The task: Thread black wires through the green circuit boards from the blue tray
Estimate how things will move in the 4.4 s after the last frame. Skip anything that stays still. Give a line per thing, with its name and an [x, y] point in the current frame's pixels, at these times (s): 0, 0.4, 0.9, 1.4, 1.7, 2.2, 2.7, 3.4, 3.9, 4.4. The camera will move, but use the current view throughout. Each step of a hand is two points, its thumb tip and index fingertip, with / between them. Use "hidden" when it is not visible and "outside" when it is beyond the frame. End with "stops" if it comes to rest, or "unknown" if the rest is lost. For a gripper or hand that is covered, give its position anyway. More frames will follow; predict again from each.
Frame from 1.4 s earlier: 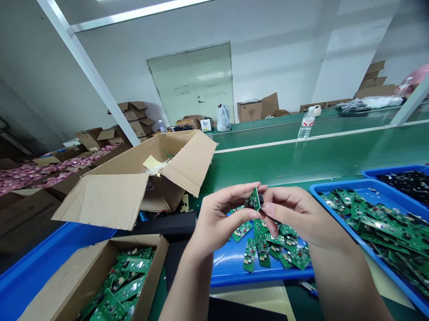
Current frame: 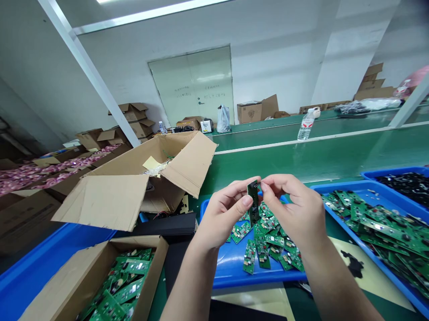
green circuit board: [253, 201] [255, 200] [258, 196] [256, 196] [249, 190] [256, 194] [257, 193] [267, 192] hidden hidden
left hand: [254, 201]/[257, 180] [256, 201]/[255, 174] [263, 210]/[258, 177] [263, 208]/[262, 182] [256, 201]/[255, 178] [256, 206]/[261, 182] [261, 205]/[259, 183] [265, 193]/[257, 174] [177, 231]/[180, 196] [205, 315]/[194, 291]
right hand: [265, 188]/[261, 189] [268, 186]/[263, 188] [273, 186]/[271, 188] [270, 193]/[274, 200] [268, 206]/[259, 191] [266, 198]/[270, 210] [265, 197]/[268, 207] [269, 174]/[262, 176] [411, 210]/[409, 214] unknown

